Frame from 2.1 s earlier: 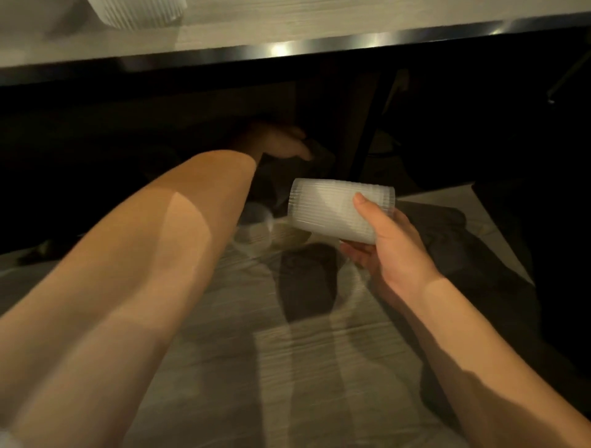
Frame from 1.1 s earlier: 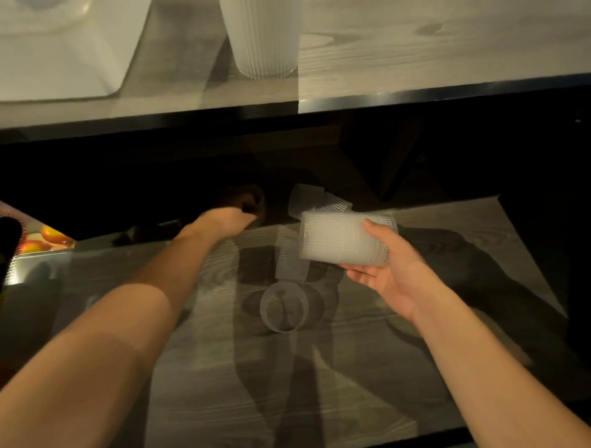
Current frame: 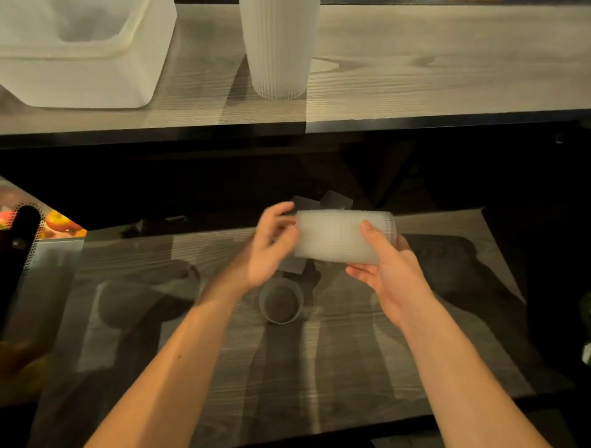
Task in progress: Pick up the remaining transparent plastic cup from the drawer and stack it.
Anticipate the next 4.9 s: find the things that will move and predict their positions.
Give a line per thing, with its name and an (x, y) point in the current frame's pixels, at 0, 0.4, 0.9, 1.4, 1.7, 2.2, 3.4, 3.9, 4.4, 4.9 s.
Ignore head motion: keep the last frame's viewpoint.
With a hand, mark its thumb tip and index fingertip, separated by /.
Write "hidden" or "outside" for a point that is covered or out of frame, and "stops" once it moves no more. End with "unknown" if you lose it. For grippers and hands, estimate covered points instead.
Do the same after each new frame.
short stack of ribbed plastic cups: (344, 236) (365, 246) (344, 249) (335, 258) (355, 255) (352, 267) (378, 255) (399, 254) (423, 253) (398, 250)
clear ribbed plastic cup: (294, 261) (281, 251) (269, 224) hidden hidden hidden hidden hidden hidden hidden
clear ribbed plastic cup: (281, 300) (281, 300) (281, 300) (281, 300) (285, 298) (295, 267) hidden hidden hidden hidden
clear ribbed plastic cup: (306, 204) (306, 204) (306, 204) (306, 204) (306, 204) (306, 204) (322, 253) hidden hidden hidden
clear ribbed plastic cup: (350, 224) (350, 224) (350, 224) (350, 224) (350, 224) (350, 224) (350, 224) (350, 224) (348, 235) (346, 243)
left hand: (303, 229)/(290, 203) (294, 261)/(277, 231) (260, 219)/(253, 211) (301, 265)/(288, 222) (293, 316)/(287, 268) (312, 269)/(297, 233) (338, 249)/(334, 226) (342, 214)/(364, 215) (359, 246)/(346, 252) (352, 232)/(351, 213)
right hand: (361, 225)/(371, 224) (380, 236)/(394, 242) (365, 240)/(367, 245) (351, 247)/(359, 239) (373, 248)/(386, 249) (369, 260)/(374, 249) (399, 241)/(398, 243) (425, 245)/(430, 243) (449, 246)/(449, 254) (423, 239)/(418, 243)

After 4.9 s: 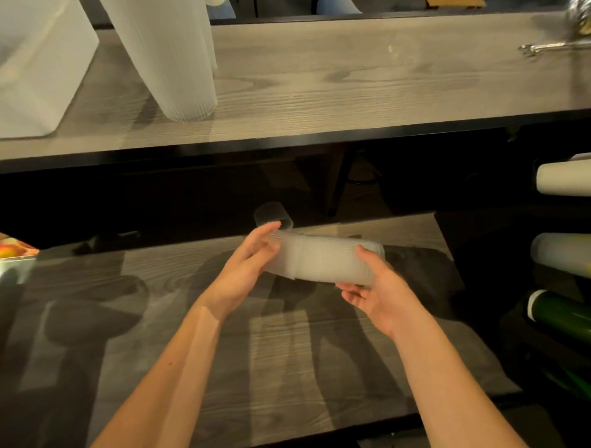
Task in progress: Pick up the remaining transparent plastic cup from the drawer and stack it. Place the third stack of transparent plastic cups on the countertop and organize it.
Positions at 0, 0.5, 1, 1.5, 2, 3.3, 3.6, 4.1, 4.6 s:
short stack of ribbed plastic cups: (334, 260) (348, 257) (315, 251) (250, 212) (113, 59) outside outside outside outside
clear ribbed plastic cup: (273, 217) (290, 216) hidden hidden hidden hidden hidden hidden hidden
tall stack of ribbed plastic cups: (166, 51) (166, 51) (166, 51) (166, 51) (166, 51) outside outside outside outside
left hand: (281, 244)/(283, 225) (290, 228)/(271, 213) (295, 244)/(268, 225) (221, 232)/(235, 221) (82, 90)/(75, 24) outside outside outside outside
right hand: (353, 248)/(357, 251) (370, 250)/(377, 254) (332, 244)/(355, 236) (224, 223)/(270, 159) (77, 89)/outside (91, 20)/outside outside outside outside

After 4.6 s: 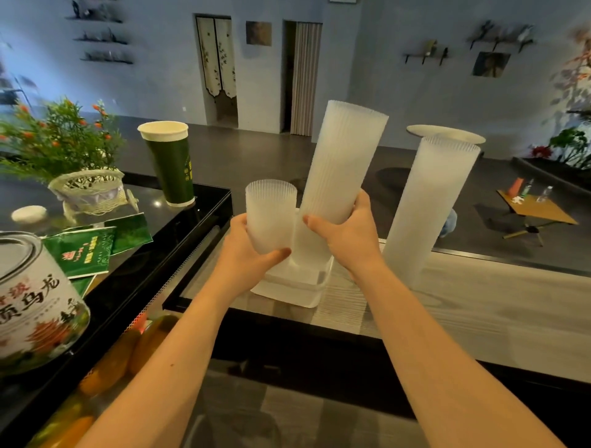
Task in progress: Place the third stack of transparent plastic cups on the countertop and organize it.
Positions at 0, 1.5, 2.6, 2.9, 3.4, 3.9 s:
short stack of ribbed plastic cups: (272, 224) (267, 236) (267, 236) (267, 236) (267, 236) hidden
tall stack of ribbed plastic cups: (425, 211) (425, 211) (385, 178) (355, 171) (315, 203) (319, 207)
left hand: (288, 249)/(254, 213) (295, 242)/(282, 230) (398, 221)/(359, 177) (335, 210)/(313, 169) (302, 230)/(291, 180) (296, 222)/(292, 181)
right hand: (304, 214)/(343, 186) (321, 218)/(356, 194) (369, 211)/(400, 185) (326, 202)/(358, 181) (300, 216)/(331, 203) (310, 216)/(349, 204)

